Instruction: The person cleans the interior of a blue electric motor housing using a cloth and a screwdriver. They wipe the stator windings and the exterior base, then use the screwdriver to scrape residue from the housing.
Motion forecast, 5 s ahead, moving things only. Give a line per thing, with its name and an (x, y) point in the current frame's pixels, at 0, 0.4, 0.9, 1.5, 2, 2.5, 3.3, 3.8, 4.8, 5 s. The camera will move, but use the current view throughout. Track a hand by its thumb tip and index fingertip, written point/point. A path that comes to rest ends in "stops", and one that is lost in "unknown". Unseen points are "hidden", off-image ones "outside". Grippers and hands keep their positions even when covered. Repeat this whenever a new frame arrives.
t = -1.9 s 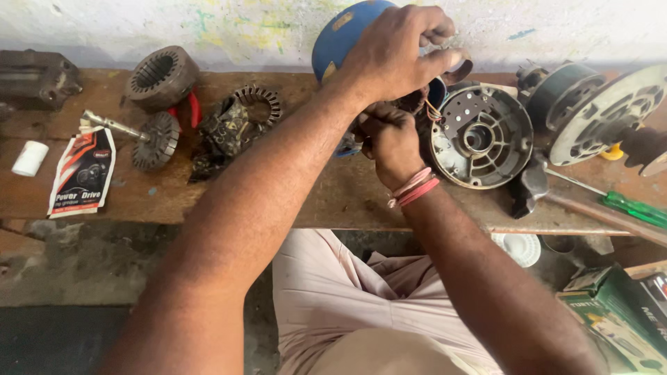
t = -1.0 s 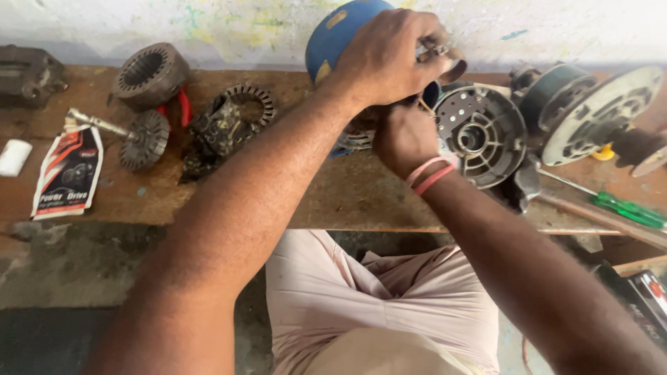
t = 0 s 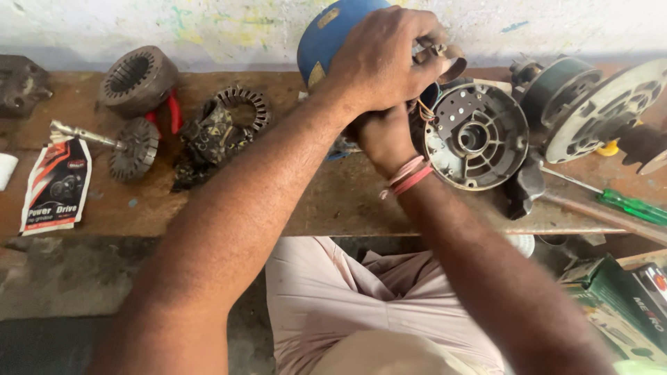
right hand: (348, 111)/(345, 112) (347, 113)/(344, 105) (372, 112)/(371, 111) (371, 128)/(374, 127) (357, 118)/(356, 102) (363, 128)/(368, 126) (354, 113)/(349, 106) (354, 111)/(352, 91) (363, 105)/(360, 95) (371, 139)/(380, 147)

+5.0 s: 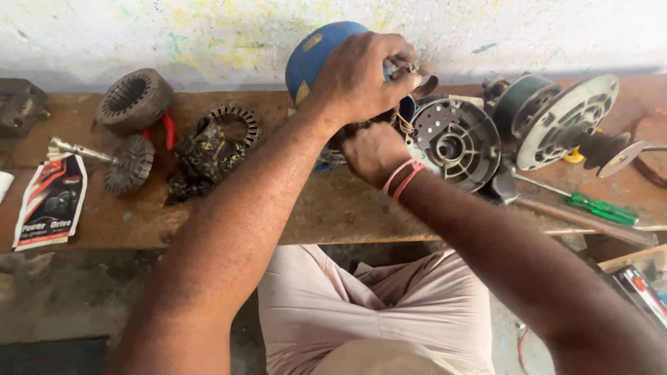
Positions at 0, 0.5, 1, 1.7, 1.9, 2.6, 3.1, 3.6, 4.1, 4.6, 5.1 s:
left hand: (420, 76)/(410, 59) (389, 39)/(386, 19) (378, 168)/(370, 167) (383, 110)/(377, 94) (388, 136)/(377, 104) (406, 135)/(398, 90) (407, 121)/(394, 93) (405, 116)/(399, 101) (411, 133)/(400, 90) (406, 112)/(380, 78) (420, 116)/(399, 93)
right hand: (356, 150)/(365, 156) (384, 168)/(380, 168) (384, 172)/(378, 180) (402, 172)/(395, 165) (402, 171)/(395, 171) stops

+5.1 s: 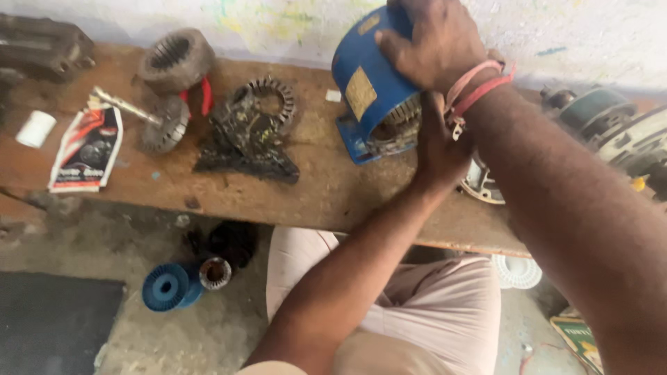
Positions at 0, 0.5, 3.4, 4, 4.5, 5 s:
left hand: (472, 119)/(454, 91) (470, 135)/(449, 101) (479, 161)/(432, 99) (482, 166)/(433, 90) (479, 157)/(433, 104) (478, 162)/(427, 87)

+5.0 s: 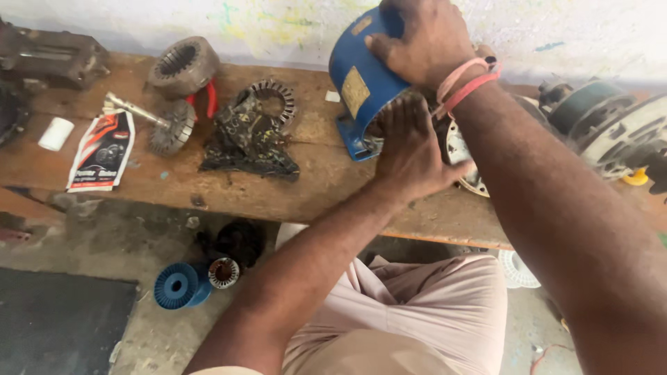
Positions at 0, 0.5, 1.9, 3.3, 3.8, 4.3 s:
left hand: (470, 153)/(419, 81) (472, 153)/(421, 90) (413, 140)/(412, 127) (456, 59)/(451, 58) (453, 56)/(448, 57) (452, 55)/(448, 58)
right hand: (374, 40)/(392, 7) (374, 35)/(395, 3) (380, 30)/(395, 9) (400, 125)/(407, 122) (390, 123)/(393, 119) (388, 120)/(391, 120)

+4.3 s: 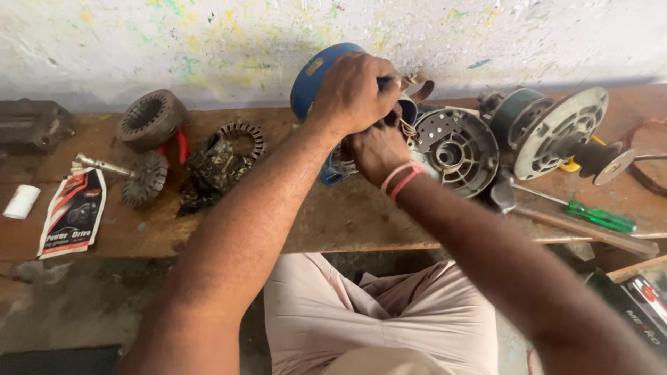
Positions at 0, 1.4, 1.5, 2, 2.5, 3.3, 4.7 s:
small piece of sandpaper: hidden hidden hidden hidden (373, 138) (411, 169) hidden
left hand: (393, 83)/(390, 86) (390, 78)/(389, 80) (390, 78)/(389, 80) (388, 77)/(387, 83) (390, 74)/(389, 76) (409, 175)/(395, 168) (393, 67)/(389, 69)
right hand: (349, 146)/(352, 146) (368, 141)/(374, 144) (368, 143)/(375, 147) (362, 146)/(369, 146) (371, 149)/(374, 145) (418, 182)/(427, 178) (364, 149)/(378, 151)

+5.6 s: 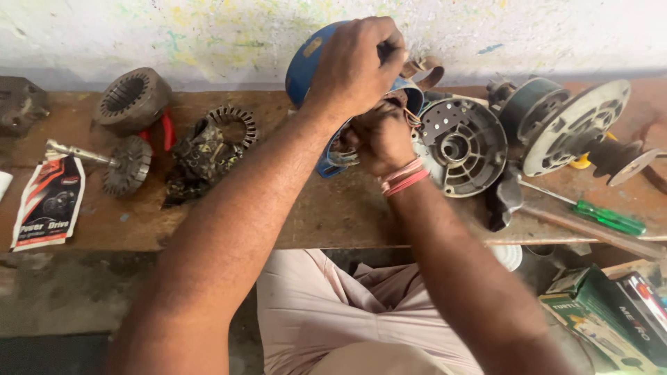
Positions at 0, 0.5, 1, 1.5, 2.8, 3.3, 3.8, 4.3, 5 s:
right hand: (351, 114)/(347, 113) (349, 120)/(345, 121) (349, 114)/(346, 115) (349, 122)/(345, 122) (354, 135)/(349, 121) (354, 138)/(349, 110) (355, 124)/(357, 116) (355, 130)/(357, 116) (365, 125)/(361, 121)

